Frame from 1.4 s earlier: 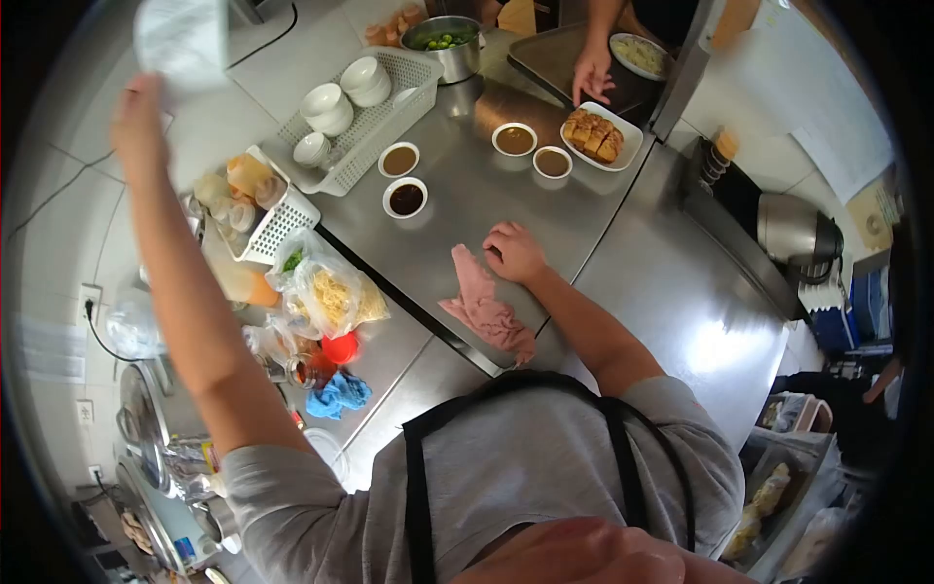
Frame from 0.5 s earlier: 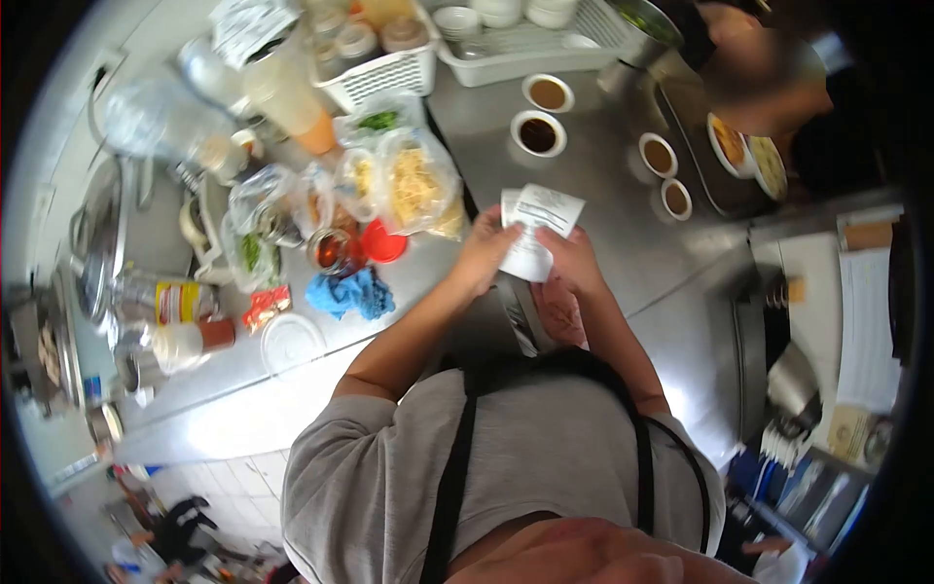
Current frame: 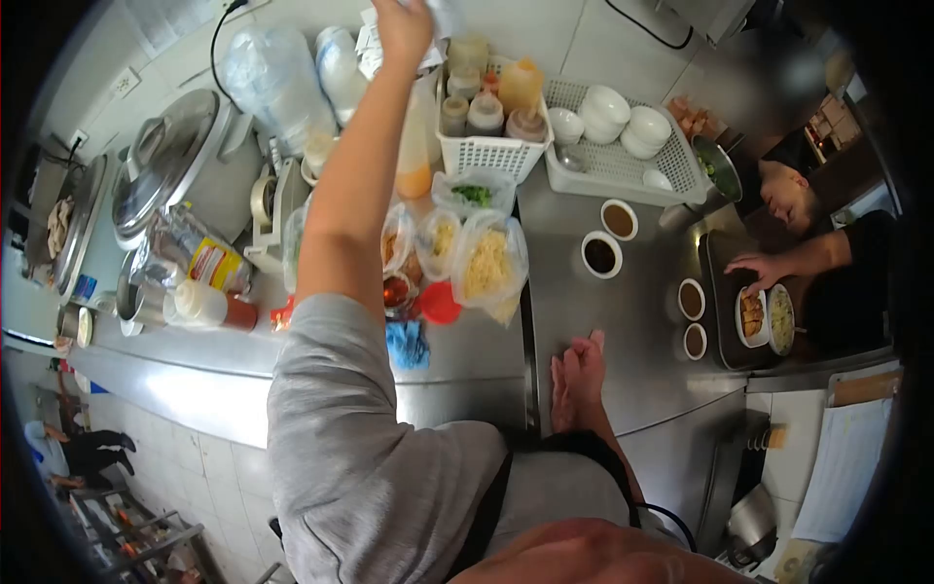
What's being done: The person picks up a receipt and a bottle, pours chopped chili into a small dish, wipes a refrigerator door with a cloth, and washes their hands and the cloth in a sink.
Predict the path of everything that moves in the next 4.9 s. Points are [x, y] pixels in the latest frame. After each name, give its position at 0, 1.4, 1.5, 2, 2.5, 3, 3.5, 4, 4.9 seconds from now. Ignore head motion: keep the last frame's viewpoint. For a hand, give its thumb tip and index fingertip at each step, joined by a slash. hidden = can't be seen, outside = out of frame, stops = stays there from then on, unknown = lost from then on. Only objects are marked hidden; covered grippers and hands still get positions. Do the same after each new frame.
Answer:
squeeze bottle of red sauce: [212, 308] [212, 308] [212, 308] [212, 308] [212, 308] [214, 303] [238, 257] [360, 137] [382, 134]
left hand: [417, 6]/outside outside/[382, 566] outside/[383, 570] [329, 580]/[344, 556] [258, 576]/[267, 552] unknown
right hand: [570, 351]/[573, 343] [577, 344]/[576, 341] [579, 344]/[578, 340] [575, 354]/[577, 343] [324, 394]/[326, 383] [185, 327]/[183, 275] [187, 278]/[201, 220] [312, 148]/[347, 101] [296, 327]/[309, 320]

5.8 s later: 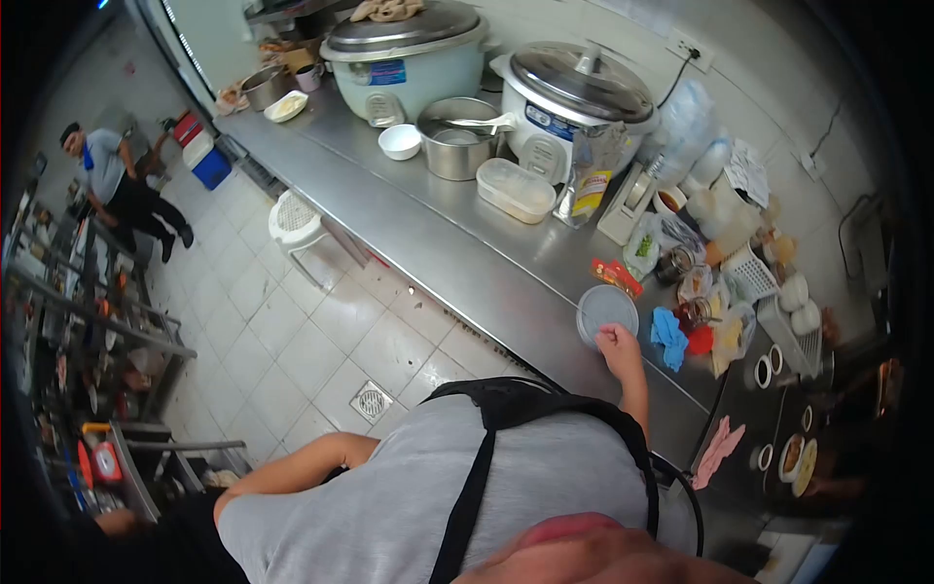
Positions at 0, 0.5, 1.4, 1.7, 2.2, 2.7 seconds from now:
right hand: [598, 339]/[602, 332] [574, 345]/[578, 336] [605, 350]/[605, 348] [613, 351]/[613, 350] [611, 351]/[611, 351] [614, 415]/[612, 412]

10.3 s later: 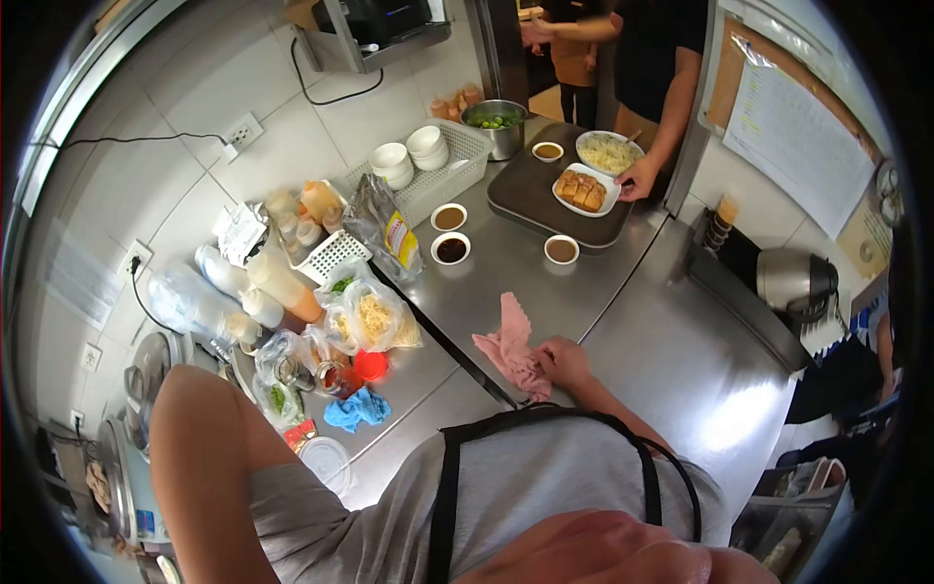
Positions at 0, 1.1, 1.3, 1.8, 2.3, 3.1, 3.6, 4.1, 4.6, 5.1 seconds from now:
pink cloth: [512, 347] [512, 350] [511, 348] [520, 350] [513, 355] [510, 299] [441, 370] [452, 383] [434, 404] [433, 413]
round clear plastic lid: [325, 466] [325, 466] [325, 466] [325, 466] [325, 466] [325, 466] [325, 466] [323, 466] [273, 488] [273, 484]
right hand: [541, 354]/[542, 352] [543, 354]/[544, 352] [540, 353]/[542, 352] [542, 353]/[543, 351] [543, 345]/[544, 340] [491, 293]/[490, 277] [448, 366]/[437, 355] [461, 384]/[457, 370] [426, 404]/[419, 385] [425, 426]/[422, 409]

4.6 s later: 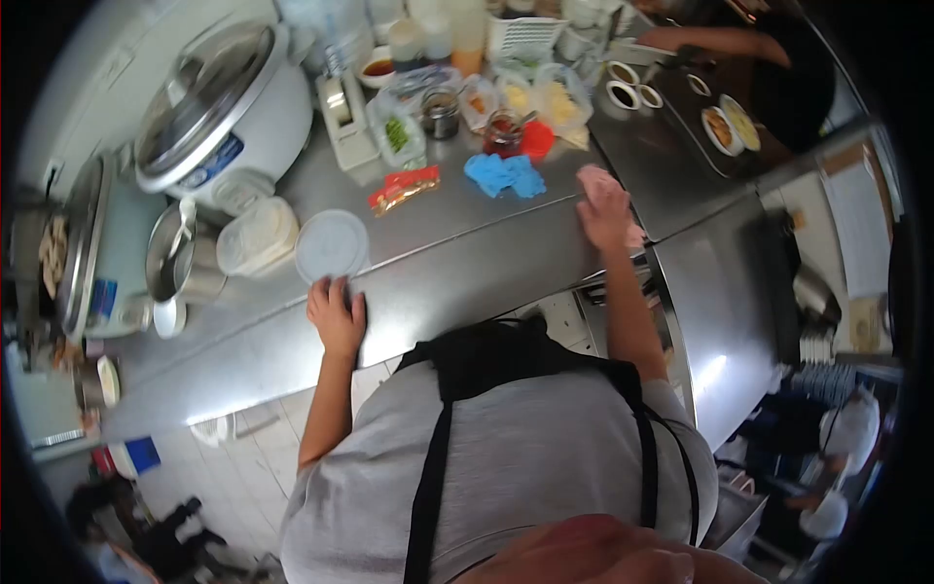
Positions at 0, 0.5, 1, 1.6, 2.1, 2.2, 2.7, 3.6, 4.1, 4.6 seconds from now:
small white dish: [169, 317] [169, 317] [169, 317] [169, 317] [169, 317] [169, 317] [169, 317] [169, 317] [178, 493] outside
left hand: [359, 298]/[343, 279] [364, 296]/[343, 275] [361, 285]/[328, 271] [372, 279]/[341, 278] [371, 281]/[341, 285] [372, 280]/[341, 283] [382, 291]/[352, 288] [373, 543]/[371, 542] [378, 575]/[386, 573] outside
right hand: [595, 199]/[600, 178] [581, 220]/[585, 203] [661, 162]/[663, 154] [704, 141]/[701, 146] [636, 128]/[637, 118] [600, 162]/[611, 141] [572, 186]/[581, 163] [190, 371]/[184, 343] [181, 532]/[180, 524] outside

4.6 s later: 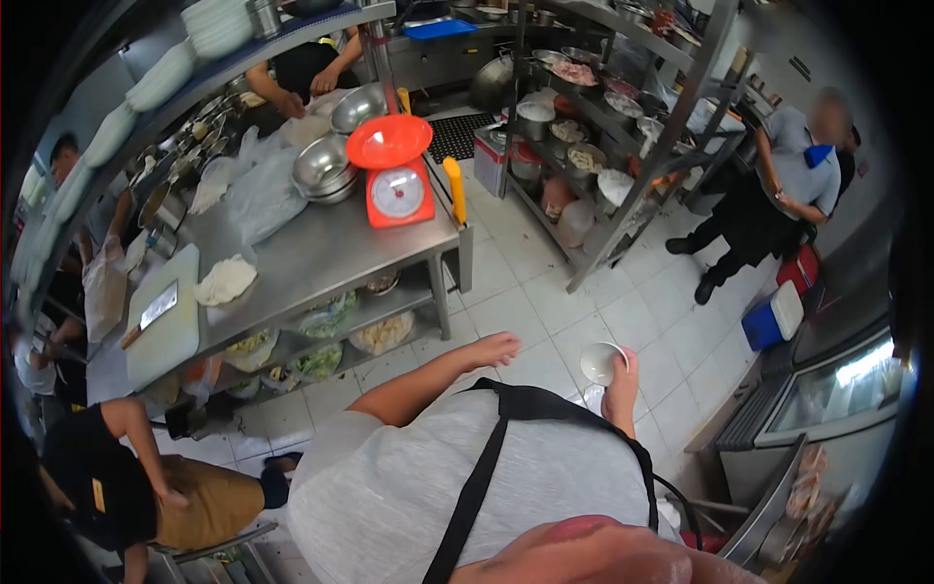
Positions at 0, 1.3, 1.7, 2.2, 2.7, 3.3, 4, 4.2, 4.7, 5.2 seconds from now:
small white dish: [603, 364] [574, 39] [564, 24] [560, 35] [578, 41] [542, 54] [518, 45] [513, 49] [521, 67] [528, 68]
steel pot of chopped red chili: hidden [600, 1] [600, 1] [600, 1] [600, 1] [606, 4] outside outside [526, 27] [534, 24]
left hand: [520, 344]/[519, 348] [572, 22]/[582, 22] [563, 3]/outside [554, 2]/outside [555, 6]/[579, 1] [529, 23]/[544, 20] [514, 24]/[525, 25] [507, 29]/[519, 31] [511, 41]/[521, 46] [516, 40]/[529, 46]
right hand: [616, 356]/[615, 348] [675, 30]/[680, 27] [699, 36]/[704, 31] [700, 33]/[704, 30] outside [622, 4]/[625, 2] outside outside [542, 23]/[543, 21] [551, 21]/[552, 20]

